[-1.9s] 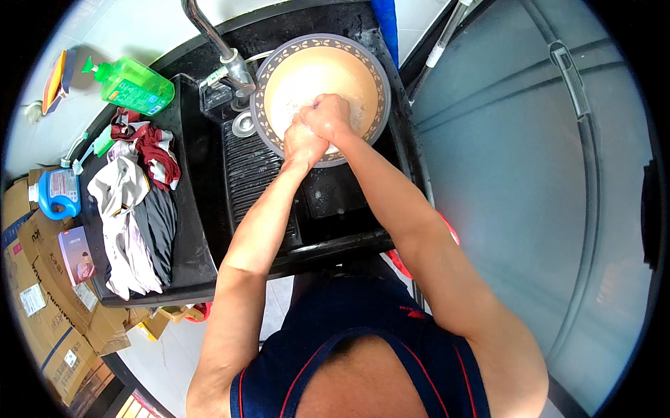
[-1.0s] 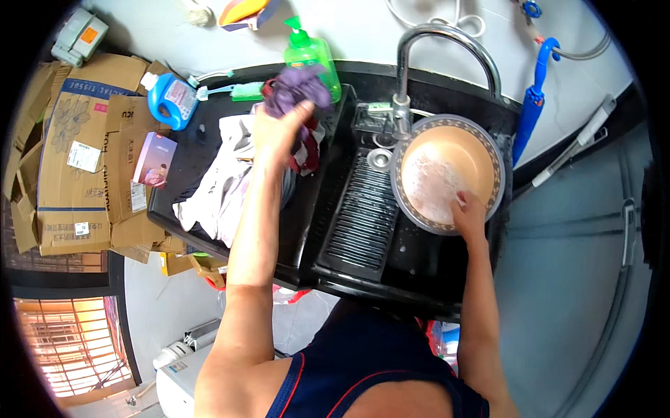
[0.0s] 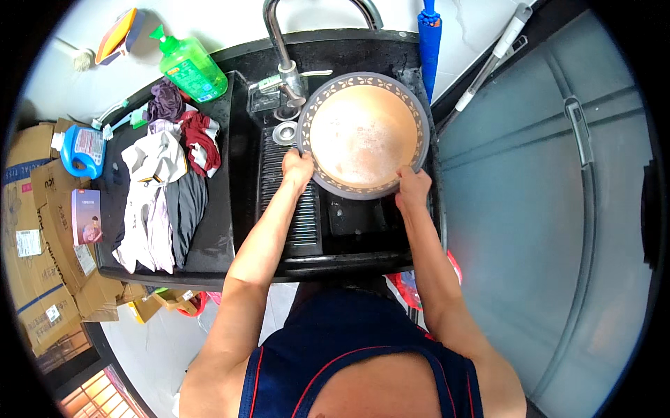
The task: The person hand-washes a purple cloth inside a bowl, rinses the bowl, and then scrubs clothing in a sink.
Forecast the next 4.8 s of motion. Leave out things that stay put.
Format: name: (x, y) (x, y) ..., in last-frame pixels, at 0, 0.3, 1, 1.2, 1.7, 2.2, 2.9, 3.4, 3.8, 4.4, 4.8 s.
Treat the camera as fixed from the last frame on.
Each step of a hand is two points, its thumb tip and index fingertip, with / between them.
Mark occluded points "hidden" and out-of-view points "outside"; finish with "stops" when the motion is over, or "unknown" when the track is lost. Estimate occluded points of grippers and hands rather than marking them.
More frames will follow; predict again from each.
beige basin with gray patterned rim: (362, 136) (389, 137) (403, 119) (394, 119) (396, 134) (461, 136) (471, 147) (478, 149) (469, 148) (463, 146) (464, 155)
chrome gooseneck faucet: (272, 16) (272, 16) (272, 16) (272, 16) (272, 16) (272, 16) (272, 16) (269, 35) (304, 89) (316, 73) (316, 73)
left hand: (307, 153)/(304, 153) (339, 171)/(345, 170) (396, 178)/(406, 174) (395, 176)/(406, 173) (333, 148)/(325, 141) (295, 89)/(297, 88) (325, 89)/(321, 86) (379, 7)/(361, 5) (323, 52)/(310, 58) (338, 161)/(344, 162) (329, 162)/(336, 162)
right hand: (399, 165)/(399, 160) (433, 153)/(433, 143) (362, 147)/(374, 114) (351, 155)/(366, 120) (443, 125)/(450, 119) (525, 148)/(529, 145) (537, 164)/(541, 162) (537, 160)/(540, 161) (529, 157)/(532, 156) (513, 159)/(519, 157) (511, 168)/(517, 166)

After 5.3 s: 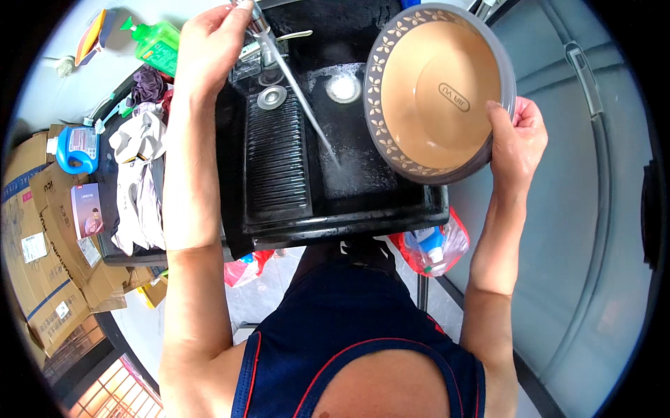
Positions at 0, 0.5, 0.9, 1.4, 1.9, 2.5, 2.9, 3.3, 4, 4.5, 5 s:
beige basin with gray patterned rim: (440, 93) (378, 101) (357, 99) (317, 124) (347, 109) (397, 87) (394, 97) (384, 99) (375, 100) (392, 109) (424, 115)
chrome gooseneck faucet: (252, 15) (237, 3) (233, 9) stops
left hand: (248, 4)/(255, 19) outside (303, 113)/(286, 111) (280, 137)/(271, 136) (294, 146)/(296, 142) (366, 104)/(346, 96) (354, 125)/(361, 123) (371, 151)/(377, 148) (356, 154)/(370, 155) (322, 146)/(339, 142) (388, 173)/(387, 182)
right hand: (494, 102)/(501, 104) (419, 107)/(427, 109) (405, 110)/(409, 109) (377, 142)/(374, 139) (411, 122)/(418, 126) (401, 94)/(419, 96) (408, 25)/(411, 33) (404, 89)/(417, 76) (404, 64)/(413, 67) (429, 44)/(432, 51) (379, 16)/(398, 10)

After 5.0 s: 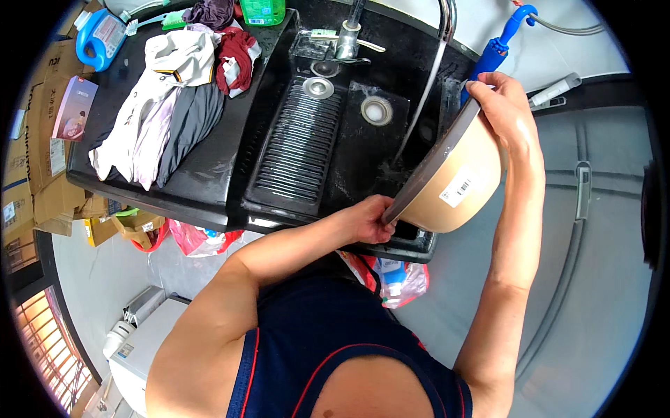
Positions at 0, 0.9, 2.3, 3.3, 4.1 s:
beige basin with gray patterned rim: (448, 167) (252, 109) (127, 38) stops
chrome gooseneck faucet: (357, 10) (357, 10) (357, 10) outside outside
left hand: (397, 203)/(395, 210) (131, 152)/(154, 140) (107, 89)/(114, 86) (457, 22)/(472, 6) (327, 96)/(319, 88)
right hand: (473, 81)/(481, 80) (469, 162)/(463, 134) (412, 132)/(424, 125) (383, 164)/(382, 166) (367, 136)/(365, 136)

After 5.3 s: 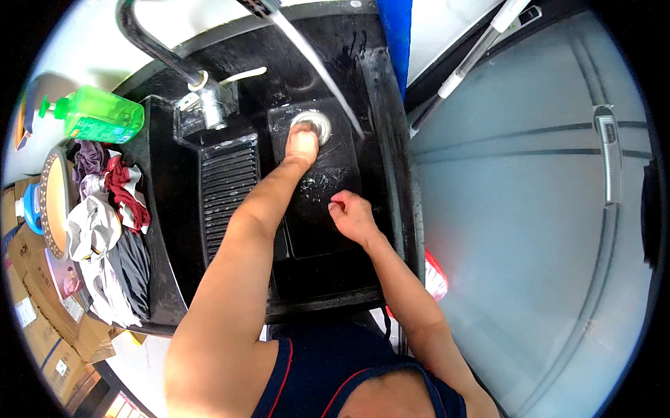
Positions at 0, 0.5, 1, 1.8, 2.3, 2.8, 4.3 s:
bundle of white, lilac and gray clothes: (107, 251) (107, 251) (107, 251) (103, 258) (105, 256) (107, 266) (291, 244)
left hand: (311, 136)/(312, 134) (343, 179)/(333, 187) (283, 211)/(268, 200) (123, 253)/(84, 248) (89, 268)/(88, 265) (137, 264)/(83, 262) (274, 255)/(240, 213)
right hand: (331, 206)/(335, 200) (349, 157)/(355, 172) (332, 193)/(337, 174) (353, 229)/(358, 218) (352, 232)/(356, 224) (352, 234)/(357, 227) (353, 255)/(344, 198)

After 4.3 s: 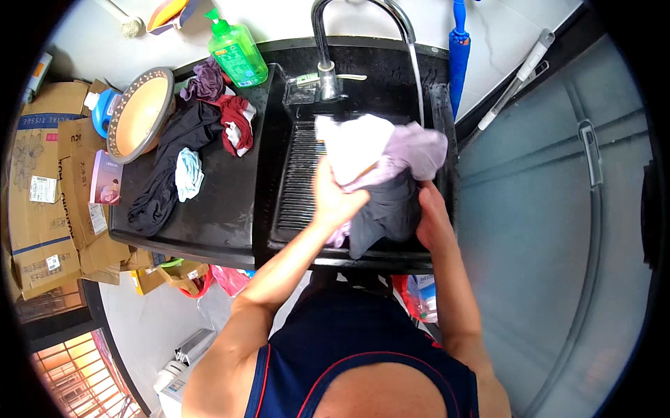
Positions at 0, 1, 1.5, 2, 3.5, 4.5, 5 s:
left hand: (361, 188)/(347, 151) (331, 176)/(322, 168) stops
right hand: (421, 190)/(412, 167) (376, 184)/(384, 162) (380, 127)/(381, 127) (381, 141)/(383, 140) (382, 142)/(391, 142) (379, 139)/(388, 134) (376, 138)/(384, 136)

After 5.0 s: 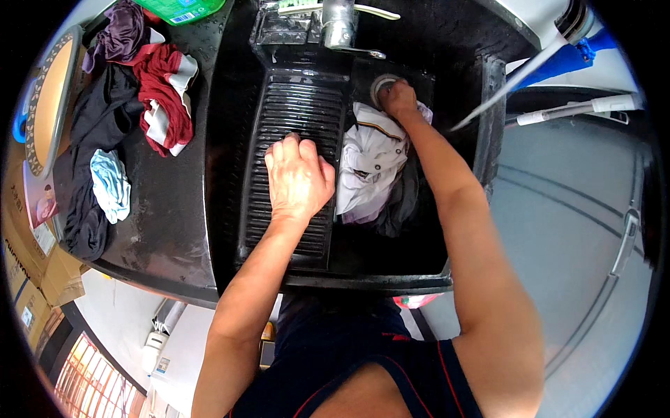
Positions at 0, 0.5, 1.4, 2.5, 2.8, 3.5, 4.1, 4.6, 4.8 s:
bundle of white, lilac and gray clothes: (377, 167) (377, 167) (382, 172) (396, 100) stops
black garment: (96, 146) (96, 146) (96, 146) (96, 146) (96, 146) (93, 171) (51, 144) (191, 313) (430, 159)
left hand: (320, 159)/(310, 146) (320, 160)/(310, 148) (323, 155)/(312, 147) (321, 152)/(310, 143) (317, 152)/(304, 141) (125, 137)/(76, 122) (38, 201)/(21, 195) unknown
right hand: (381, 91)/(390, 89) (385, 91)/(391, 91) (377, 163)/(397, 141) (386, 159)/(387, 127) (385, 155)/(390, 154) (401, 205)/(404, 190) (397, 206)/(399, 198) (432, 175)/(412, 165) (504, 180)/(471, 147)

